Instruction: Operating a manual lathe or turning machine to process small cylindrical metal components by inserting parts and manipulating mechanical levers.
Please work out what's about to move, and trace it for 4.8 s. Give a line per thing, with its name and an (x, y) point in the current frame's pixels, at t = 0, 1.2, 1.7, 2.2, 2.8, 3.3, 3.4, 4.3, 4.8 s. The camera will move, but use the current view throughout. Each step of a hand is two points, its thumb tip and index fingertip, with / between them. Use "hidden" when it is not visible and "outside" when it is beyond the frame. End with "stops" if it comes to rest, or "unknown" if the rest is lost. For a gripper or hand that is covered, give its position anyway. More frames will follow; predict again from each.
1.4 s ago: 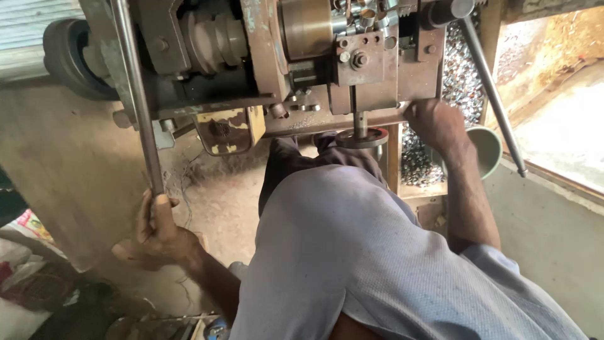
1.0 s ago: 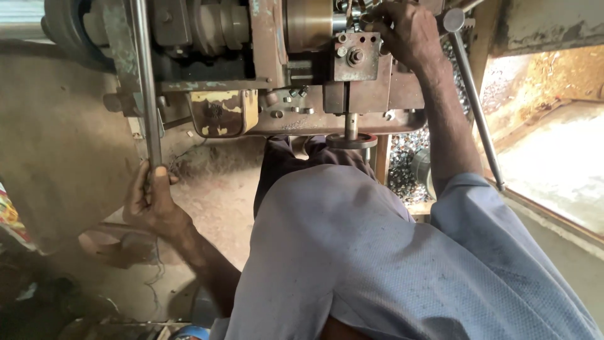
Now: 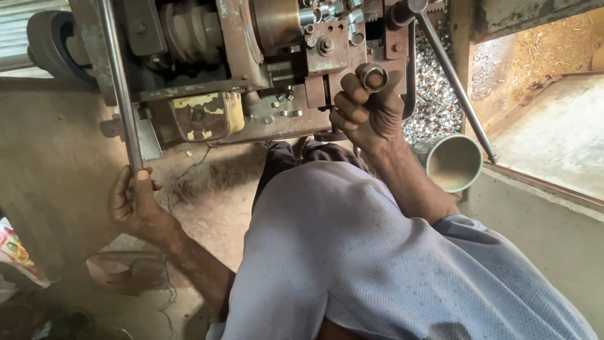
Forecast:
long steel lever with knob end: (119, 80) (122, 81) (124, 93) (126, 91) hidden hidden hidden hidden (249, 133)
small metal ring: (375, 78) (350, 102) (332, 105) (332, 104) (340, 107) (333, 139) (329, 142) hidden hidden
right hand: (400, 76)/(376, 91) (363, 109)/(351, 113) (327, 118)/(324, 112) (331, 116)/(333, 112) (341, 123)/(341, 121) (322, 156)/(321, 154) (315, 159)/(313, 158) (383, 179)/(373, 168) (400, 143)/(392, 132)

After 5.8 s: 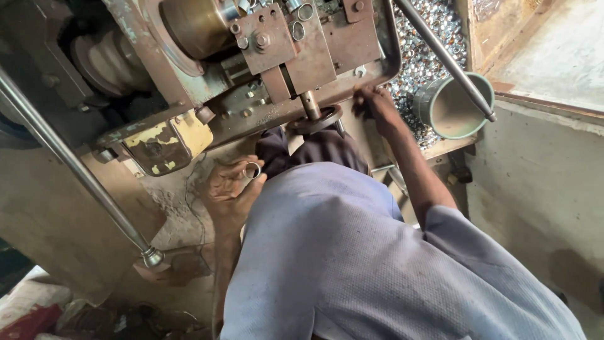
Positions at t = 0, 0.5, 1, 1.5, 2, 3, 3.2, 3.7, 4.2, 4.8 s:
small metal ring: (251, 171) (239, 193) (247, 158) (246, 144) (237, 159) (240, 159) (239, 156) (224, 148) (235, 153) (248, 150)
orange tool handle: hidden hidden (381, 88) (311, 147) (275, 157) (290, 145) (285, 145) (280, 144) (283, 140) (295, 137)
left hand: (262, 180)/(246, 167) (246, 196)/(232, 182) (244, 172)/(235, 148) (248, 154)/(234, 134) (237, 166)/(225, 149) (246, 167)/(237, 152) (249, 168)/(236, 149) (236, 152)/(224, 136) (253, 157)/(212, 132) (256, 157)/(245, 138)
right hand: (355, 89)/(354, 103) (335, 67)/(339, 61) (380, 83)/(392, 77) (332, 144)/(354, 121) (291, 163)/(298, 139) (297, 155)/(298, 140) (293, 157)/(293, 139) (296, 153)/(297, 130) (292, 150)/(293, 132) (299, 151)/(298, 132)

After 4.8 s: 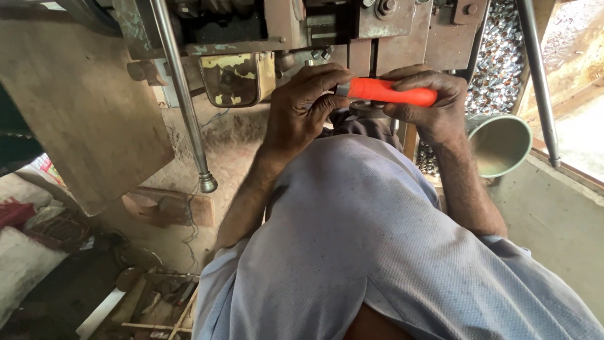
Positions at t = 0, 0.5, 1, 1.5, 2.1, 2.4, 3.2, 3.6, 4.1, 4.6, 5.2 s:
long steel lever with knob end: (178, 76) (178, 76) (178, 76) (178, 76) (178, 76) (178, 76) (178, 76) (183, 40) (185, 32) (185, 34) (186, 42)
small metal ring: (343, 89) (342, 91) (350, 96) (351, 108) (322, 115) hidden hidden hidden hidden hidden hidden
orange tool handle: (393, 93) (381, 100) (385, 103) (376, 114) (457, 91) (442, 106) (407, 82) stops
left hand: (346, 101)/(348, 74) (349, 102)/(351, 79) (356, 113)/(357, 87) (358, 118)/(357, 97) (326, 121)/(324, 107) (306, 101)/(305, 104) (219, 135)/(220, 127) (235, 150)/(176, 131) (228, 131)/(187, 116) (225, 129)/(194, 115) (222, 127)/(198, 115)
right hand: (387, 110)/(397, 89) (373, 116)/(376, 92) (378, 117)/(379, 94) (366, 127)/(375, 96) (439, 103)/(442, 87) (436, 103)/(439, 97) (435, 76)/(458, 53) (414, 26)/outside (431, 15)/outside outside outside

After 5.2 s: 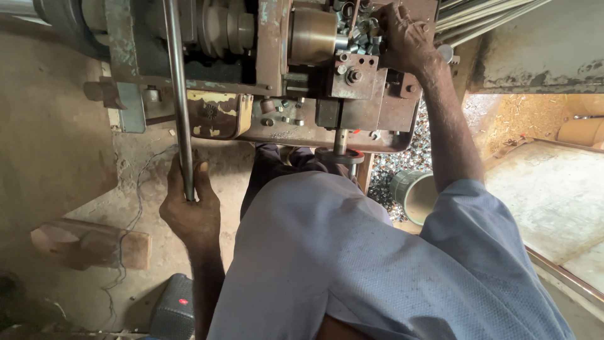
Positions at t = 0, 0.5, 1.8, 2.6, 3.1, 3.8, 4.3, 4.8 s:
left hand: (204, 162)/(180, 149) (202, 162)/(178, 151) (200, 165)/(181, 155) (201, 165)/(181, 156) (204, 168)/(186, 157) (205, 167)/(186, 158) (203, 170)/(186, 160) (206, 170)/(190, 162)
right hand: (382, 53)/(393, 4) (353, 45)/(353, 13) (367, 19)/(363, 13) (352, 41)/(343, 34) unknown

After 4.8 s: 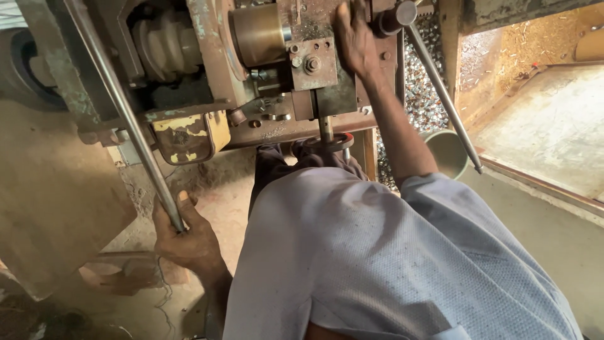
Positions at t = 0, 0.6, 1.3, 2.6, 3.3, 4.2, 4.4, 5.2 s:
long steel lever with knob end: (123, 109) (120, 106) (127, 115) (127, 138) (115, 116) (104, 106) (105, 108) (101, 106)
left hand: (184, 191)/(168, 185) (182, 191)/(168, 186) (183, 193)/(169, 190) (169, 191)/(143, 185) (160, 207)/(141, 183) (152, 214)/(136, 188) (153, 214)/(135, 188) (146, 209)/(127, 187)
right hand: (344, 11)/outside (342, 84)/(358, 60) (414, 45)/(400, 44) (264, 100)/(253, 77) (272, 63)/(278, 66) (277, 61)/(276, 43) (289, 86)/(285, 77) (335, 194)/(333, 193)

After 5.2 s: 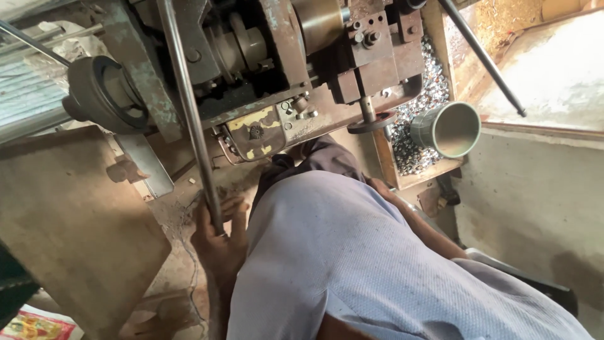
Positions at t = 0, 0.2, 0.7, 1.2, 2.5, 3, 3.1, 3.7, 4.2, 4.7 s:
long steel lever with knob end: (190, 109) (187, 115) (183, 131) (151, 139) (132, 128) (132, 134) (133, 134) (135, 134) (142, 120) (142, 125)
left hand: (242, 205)/(218, 188) (229, 202)/(217, 193) (160, 263)/(158, 232) (142, 256)/(103, 277) (129, 250)/(104, 269) (99, 287)/(78, 275) (109, 283)/(85, 269) (124, 265)/(99, 269) (135, 235)/(113, 248) (135, 237)/(117, 251)
right hand: (366, 183)/(362, 182) (389, 153)/(386, 154) (359, 143)/(361, 145) (353, 147)/(350, 139) (385, 140)/(377, 146) (387, 138)/(383, 137) (371, 143)/(368, 141) (397, 122)/(379, 146) (402, 119)/(388, 146) (404, 113)/(383, 135)

